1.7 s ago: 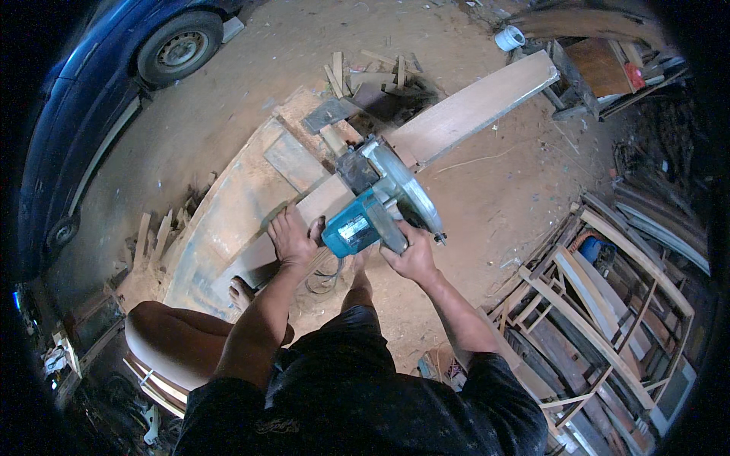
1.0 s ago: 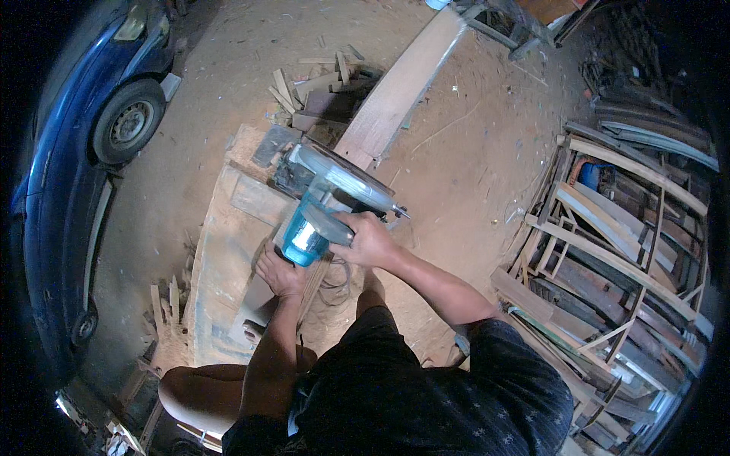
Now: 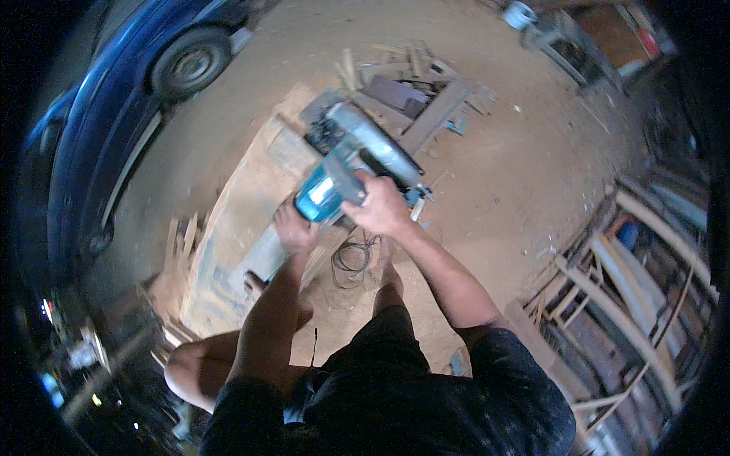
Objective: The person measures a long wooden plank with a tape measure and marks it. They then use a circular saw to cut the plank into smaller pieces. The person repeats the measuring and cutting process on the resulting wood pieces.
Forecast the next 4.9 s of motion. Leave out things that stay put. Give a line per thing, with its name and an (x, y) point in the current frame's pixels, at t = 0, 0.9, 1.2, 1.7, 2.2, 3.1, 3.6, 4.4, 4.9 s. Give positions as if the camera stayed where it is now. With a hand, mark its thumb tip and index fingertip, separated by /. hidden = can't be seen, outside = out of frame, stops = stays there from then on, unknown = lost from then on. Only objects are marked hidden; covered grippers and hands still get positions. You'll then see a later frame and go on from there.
teal circular saw: (356, 165) (429, 260) (347, 298) (235, 214) (235, 234) stops
weathered gray plank: (268, 251) (246, 255) (164, 355) (155, 408) (180, 393) (209, 345) (206, 331) (195, 327) (165, 385)
pink and turquoise tape measure: hidden (182, 346) (182, 346) (182, 346) (182, 346) (182, 346) (182, 346) (186, 335) (192, 360)
left hand: (322, 215)/(291, 194) (288, 261)/(244, 228) (231, 343)/(180, 322) (171, 389)/(171, 388) (190, 401)/(183, 382) (204, 323)/(211, 312) (246, 355)/(253, 349) (188, 334)/(182, 334) (190, 365)/(192, 356)
right hand: (346, 203)/(351, 177) (455, 263)/(457, 252) (387, 237)/(396, 243) (267, 231)/(272, 219) (235, 310)/(242, 297) (289, 284)/(307, 277) (262, 283)/(272, 274) (240, 315)/(245, 302) (191, 358)/(191, 351)

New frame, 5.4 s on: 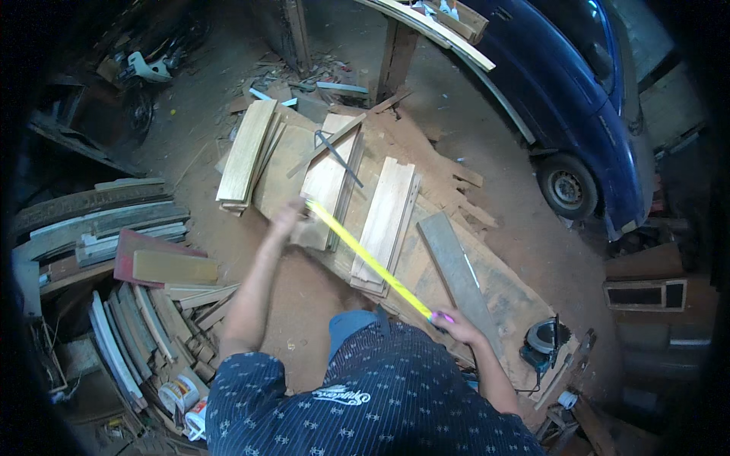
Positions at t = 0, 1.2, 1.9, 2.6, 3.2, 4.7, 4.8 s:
short pale wooden board: (245, 150) (404, 254) (434, 264) (449, 268) (449, 269) (437, 266) (438, 266)
pink and turquoise tape measure: (441, 320) (474, 319) (478, 360) (497, 359) (488, 339) (496, 344) (495, 345)
left hand: (309, 199)/(313, 205) (384, 291)/(393, 277) (422, 290)/(423, 287) (457, 302)/(453, 302) (434, 257)/(422, 243) (411, 219)/(409, 209) (412, 220)/(410, 210)
right hand: (433, 318)/(430, 312) (478, 303)/(470, 305) (458, 352)/(461, 347) (482, 351)/(483, 348) (480, 332)/(478, 334) (481, 343)/(488, 335) (480, 343)/(488, 335)

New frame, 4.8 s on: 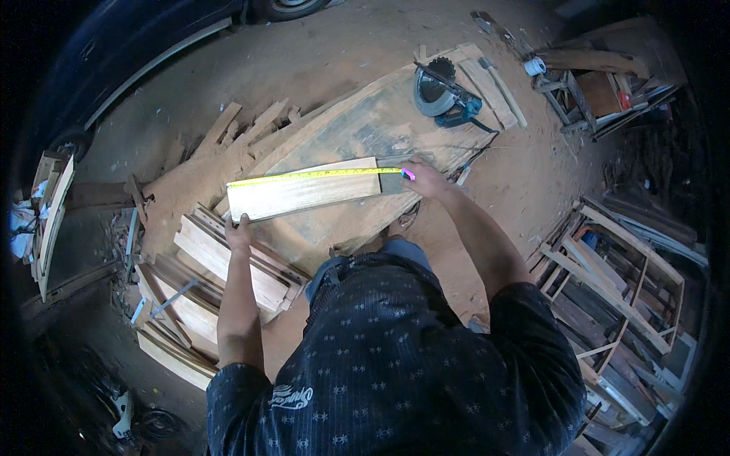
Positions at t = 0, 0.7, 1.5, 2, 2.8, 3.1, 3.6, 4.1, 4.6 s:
pink and turquoise tape measure: (408, 174) (408, 168) (378, 195) (323, 231) (304, 218) (319, 188) (332, 190) hidden hidden
wooden-handled hatchet: (503, 91) (503, 91) (503, 91) (503, 91) (503, 91) (503, 91) (494, 78) (540, 126) (417, 215)
left hand: (244, 213)/(236, 209) (245, 211)/(235, 210) (262, 193)/(249, 192) (312, 215)/(325, 209) (291, 197)/(298, 196) (305, 172)/(307, 170) (339, 202)/(309, 174) (353, 201)/(316, 169) (352, 196)/(319, 163)
right hand: (404, 181)/(400, 165) (406, 176)/(400, 158) (372, 200)/(370, 183) (317, 231)/(318, 213) (451, 189)/(448, 190) (491, 134)/(492, 135) (495, 98)/(503, 93) (533, 138)/(531, 146) (405, 220)/(405, 220)

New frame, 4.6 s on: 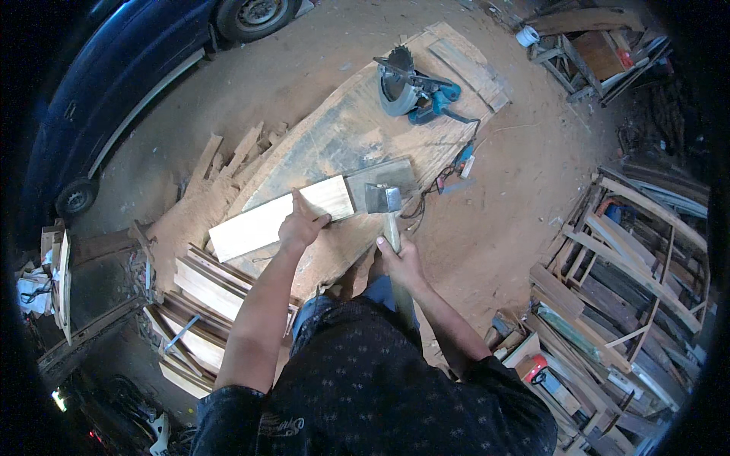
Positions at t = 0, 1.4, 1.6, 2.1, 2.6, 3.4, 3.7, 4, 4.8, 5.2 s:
weathered gray plank: (374, 182) (374, 182) (374, 182) (374, 182) (374, 182) (374, 182) (374, 182) (374, 182) (374, 182) (319, 205)
short pale wooden board: (282, 219) (282, 219) (282, 219) (282, 219) (282, 219) (205, 271) (192, 383) (191, 395) (193, 388) (193, 388)
pink and turquoise tape measure: hidden (255, 249) (240, 278) (247, 320) (241, 322) stops
wooden-handled hatchet: (391, 234) (404, 204) (415, 156) (398, 145) (394, 143) (371, 204) (347, 235) (324, 244) (249, 285) (238, 283)
left hand: (329, 218)/(291, 188) (264, 240)/(250, 235) (230, 255)/(225, 258) (257, 310)/(243, 316) (256, 286)/(237, 283) (237, 307)/(199, 304) (207, 380)/(203, 399) (193, 388)/(189, 403) (262, 306)/(241, 300) (323, 238)/(300, 192)
right hand: (382, 239)/(384, 237) (410, 214)/(418, 202) (419, 168)/(428, 157) (417, 154)/(414, 137) (419, 157)/(415, 132) (390, 195)/(389, 192) (369, 219)/(366, 214) (350, 235)/(344, 220) (304, 266)/(300, 252) (422, 136)/(421, 126)

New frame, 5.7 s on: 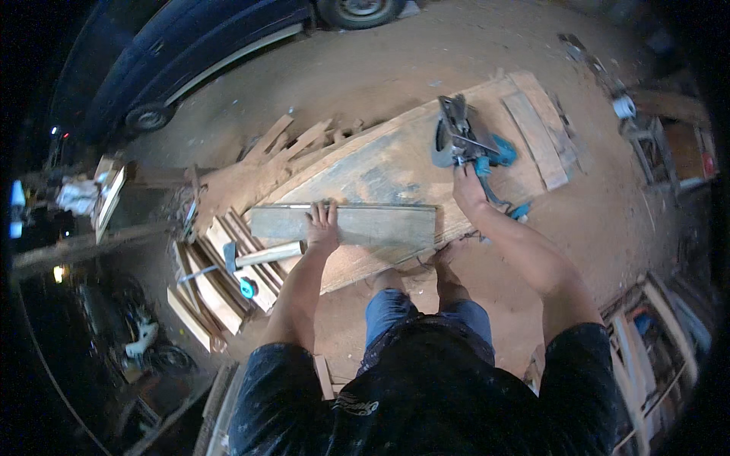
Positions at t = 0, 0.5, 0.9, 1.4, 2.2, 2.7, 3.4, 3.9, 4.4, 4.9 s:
teal circular saw: (468, 139) (485, 138) (581, 259) (614, 269) (587, 197) (578, 184) (567, 170) (559, 153) (556, 139) (579, 257)
weathered gray plank: (342, 225) (343, 227) (407, 195) (534, 150) (531, 155) (528, 155) (501, 168) (468, 182) (444, 181) (507, 156)
left hand: (332, 230)/(330, 204) (330, 240)/(331, 203) (396, 224)/(385, 177) (544, 173)/(525, 131) (526, 166)/(495, 145) (525, 167)/(494, 145) (518, 166)/(494, 148) (515, 171)/(497, 145) (482, 169)/(462, 148) (503, 156)/(489, 144)
right hand: (463, 190)/(460, 177) (488, 177)/(487, 165) (585, 269)/(585, 263) (609, 281)/(609, 275) (585, 233)/(587, 218) (578, 219)/(581, 206) (571, 201)/(573, 187) (564, 179)/(567, 164) (560, 160)/(561, 143) (581, 259)/(584, 254)

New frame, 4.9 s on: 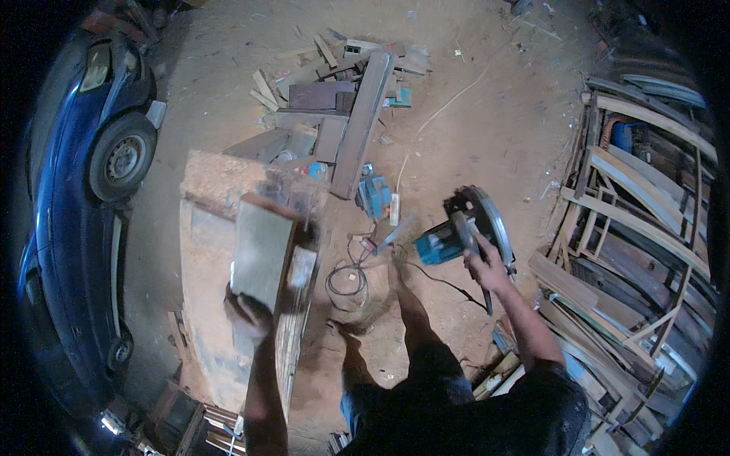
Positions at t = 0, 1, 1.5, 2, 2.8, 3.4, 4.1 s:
teal circular saw: (468, 234) (440, 210) (440, 210) (440, 210) (440, 210) (449, 203) (473, 244)
weathered gray plank: (260, 262) (213, 276) (264, 270) (240, 292) hidden hidden hidden
long pinkish-brown plank: (363, 123) (360, 130) (421, 166) (275, 332) (248, 233) (127, 311) (262, 241)
left hand: (241, 296)/(230, 284) (221, 327)/(207, 323) (247, 291)/(231, 280) (268, 354)/(215, 336) (267, 315)/(214, 292) (245, 333)/(185, 321) (273, 300)/(216, 276)
right hand: (463, 253)/(469, 230) (351, 152)/(364, 153) (466, 206)/(471, 188) (360, 340)/(314, 299) (388, 248)/(389, 242) (428, 215)/(432, 213) (480, 273)/(479, 255)

